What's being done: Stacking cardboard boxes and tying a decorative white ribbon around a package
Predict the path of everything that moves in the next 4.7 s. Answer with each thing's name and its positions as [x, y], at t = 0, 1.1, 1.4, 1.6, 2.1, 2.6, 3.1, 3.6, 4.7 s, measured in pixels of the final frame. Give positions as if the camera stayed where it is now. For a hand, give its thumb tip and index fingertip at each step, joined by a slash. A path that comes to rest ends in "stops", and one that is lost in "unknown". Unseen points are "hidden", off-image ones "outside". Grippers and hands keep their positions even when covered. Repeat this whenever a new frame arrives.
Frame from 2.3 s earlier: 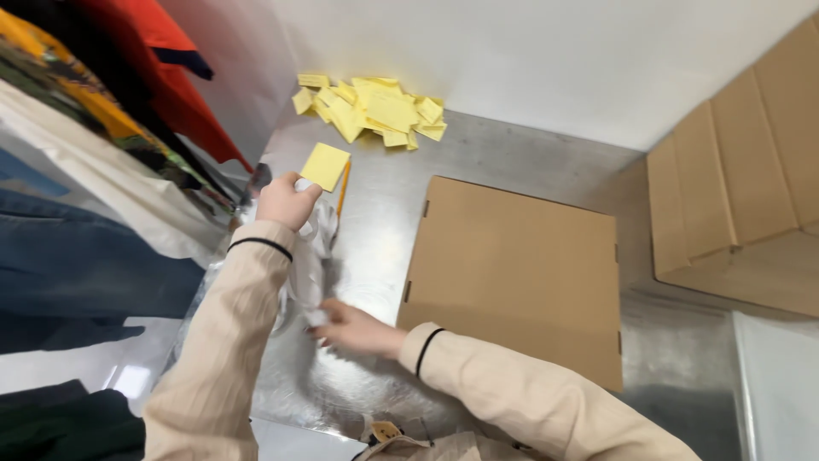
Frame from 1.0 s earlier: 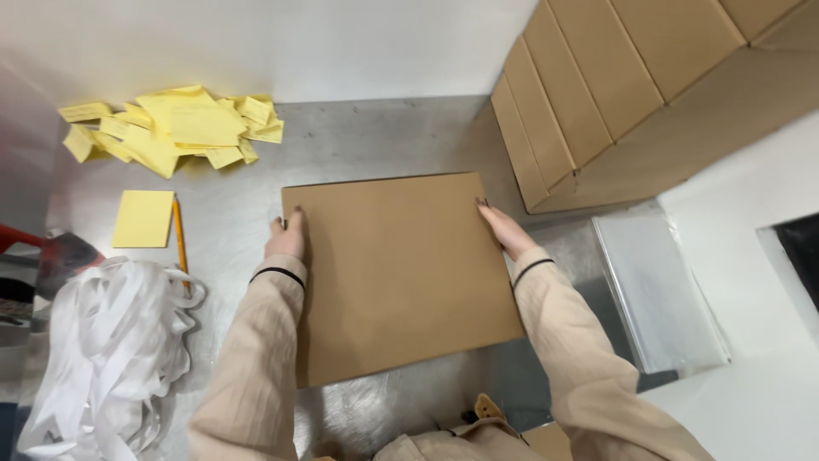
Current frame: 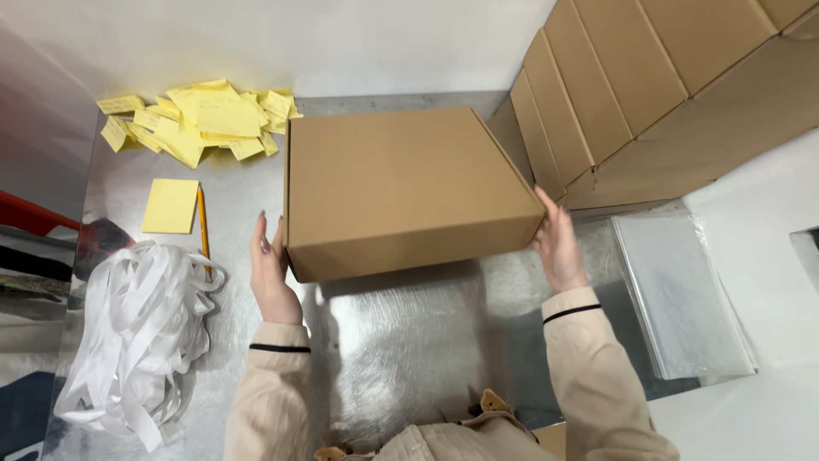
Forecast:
plain cardboard box: [399, 192] [399, 217] [396, 198] [389, 115] hidden outside outside outside hidden
left hand: [264, 239]/[262, 213] [306, 261]/[289, 236] [281, 231]/[268, 197] [237, 178]/[222, 138] outside outside outside outside [419, 203]/[398, 196]
right hand: [565, 201]/[536, 182] [516, 245]/[516, 231] [535, 220]/[530, 200] [594, 149]/[593, 119] outside outside outside outside [540, 161]/[599, 102]

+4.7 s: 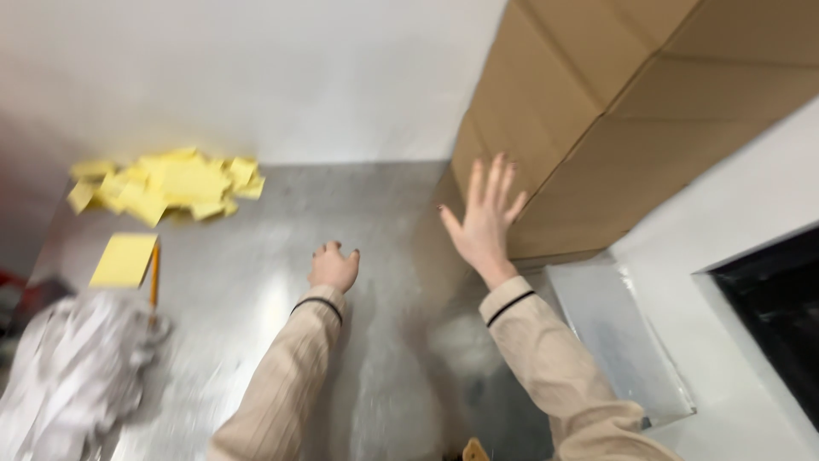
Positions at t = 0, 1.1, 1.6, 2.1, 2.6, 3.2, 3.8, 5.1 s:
left hand: [355, 251]/[339, 246] [279, 417]/[248, 392] outside outside outside outside outside outside
right hand: [443, 209]/[480, 162] [332, 405]/[348, 367] outside outside outside outside outside outside

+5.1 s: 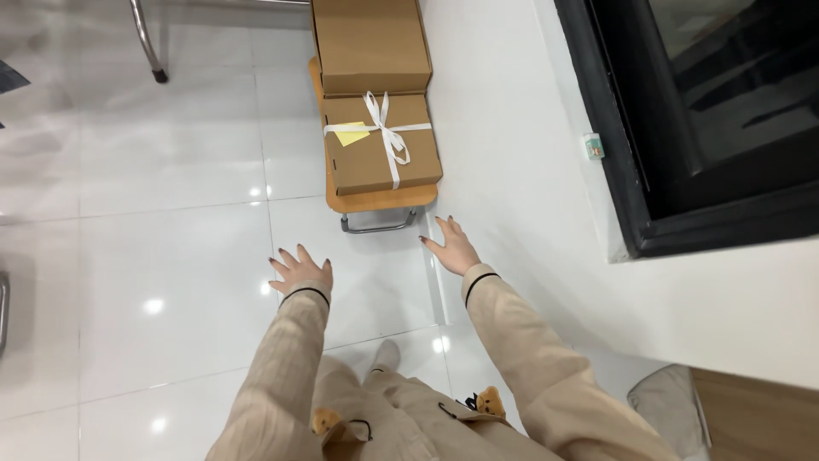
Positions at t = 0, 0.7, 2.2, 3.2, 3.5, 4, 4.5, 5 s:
cardboard box tied with ribbon: [381, 143] [381, 143] [381, 132] [380, 138] [383, 148] [414, 200] [334, 346] outside
white ribbon: [383, 129] [383, 129] [383, 129] [380, 120] [384, 129] [414, 169] [317, 301] outside
yellow sticky note: [351, 133] [351, 133] [351, 133] [349, 124] [351, 134] [345, 178] [191, 324] outside
left hand: [323, 261]/[296, 249] [341, 203]/[318, 200] [347, 149]/[331, 162] [346, 157]/[331, 150] [345, 168]/[330, 159] [327, 253]/[300, 229] [172, 460]/[154, 391] outside
right hand: [422, 238]/[435, 219] [426, 156]/[442, 150] [410, 116]/[427, 127] [421, 138]/[423, 132] [427, 152]/[426, 141] [506, 219]/[501, 191] [496, 421]/[481, 331] outside/[137, 353]

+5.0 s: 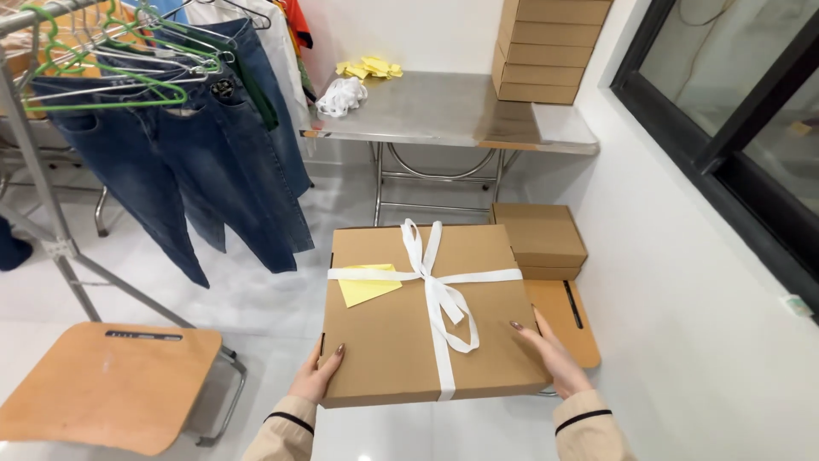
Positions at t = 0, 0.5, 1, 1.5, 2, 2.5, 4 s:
cardboard box tied with ribbon: [431, 310] [395, 217] [403, 144] [419, 100] [432, 85] stops
white ribbon: [427, 278] [401, 198] [406, 134] [426, 98] [435, 87] [439, 94] [439, 94]
yellow sticky note: [367, 284] [349, 192] [367, 123] [394, 79] [410, 68] [413, 73] [383, 48]
left hand: [344, 346]/[334, 328] [327, 236]/[320, 233] [351, 150]/[342, 156] [379, 95]/[372, 104] [401, 85]/[391, 97] [405, 75]/[395, 73] [375, 55]/[376, 56]
right hand: [518, 321]/[530, 304] [446, 208]/[461, 206] [436, 118]/[445, 122] [444, 75]/[449, 83] [451, 53]/[464, 63] [454, 69]/[471, 69] [426, 72]/[430, 66]

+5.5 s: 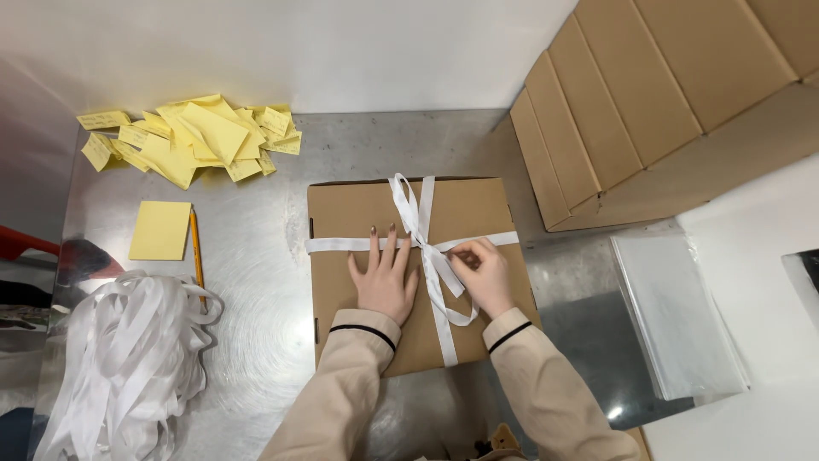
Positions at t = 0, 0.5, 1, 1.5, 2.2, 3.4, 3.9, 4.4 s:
right hand: [449, 259]/[451, 251] [436, 268]/[440, 266] [442, 260]/[439, 257] [437, 266]/[437, 243] [437, 274]/[438, 235] [449, 253]/[452, 219] [449, 280]/[445, 249] [470, 145]/[463, 97]

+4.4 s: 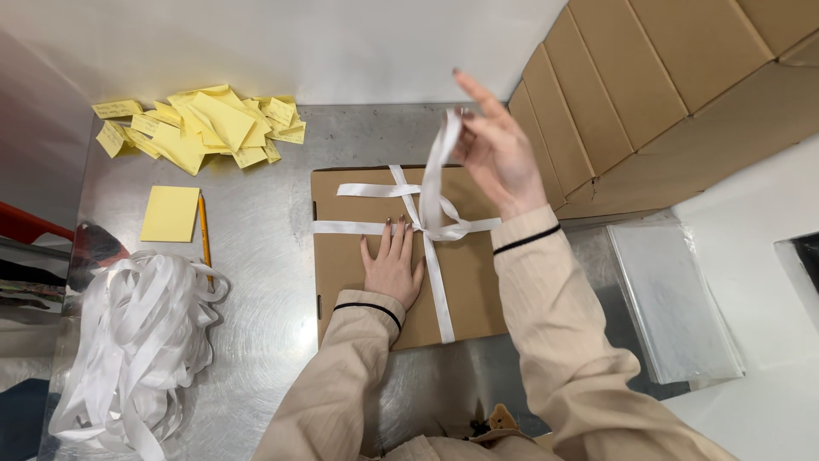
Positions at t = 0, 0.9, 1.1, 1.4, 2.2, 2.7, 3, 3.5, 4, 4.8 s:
white ribbon: [426, 224] [427, 235] [427, 237] [429, 239] [424, 236] [423, 236] [423, 237] [430, 232] [438, 232] [449, 239]
left hand: [422, 259]/[410, 225] [416, 241]/[413, 234] [414, 241]/[412, 239] [419, 242]/[420, 236] [418, 241]/[422, 234] [415, 242]/[421, 232] [415, 242]/[420, 232] [414, 239]/[420, 229] [413, 239]/[415, 241] [410, 242]/[409, 244]
right hand: [463, 121]/[457, 77] [442, 246]/[444, 228] [444, 252]/[444, 249] [444, 257]/[444, 254] [437, 244]/[433, 239] [435, 243]/[431, 242] [433, 242]/[432, 242] [441, 238]/[439, 235] [463, 235]/[461, 230] [484, 246]/[490, 227]

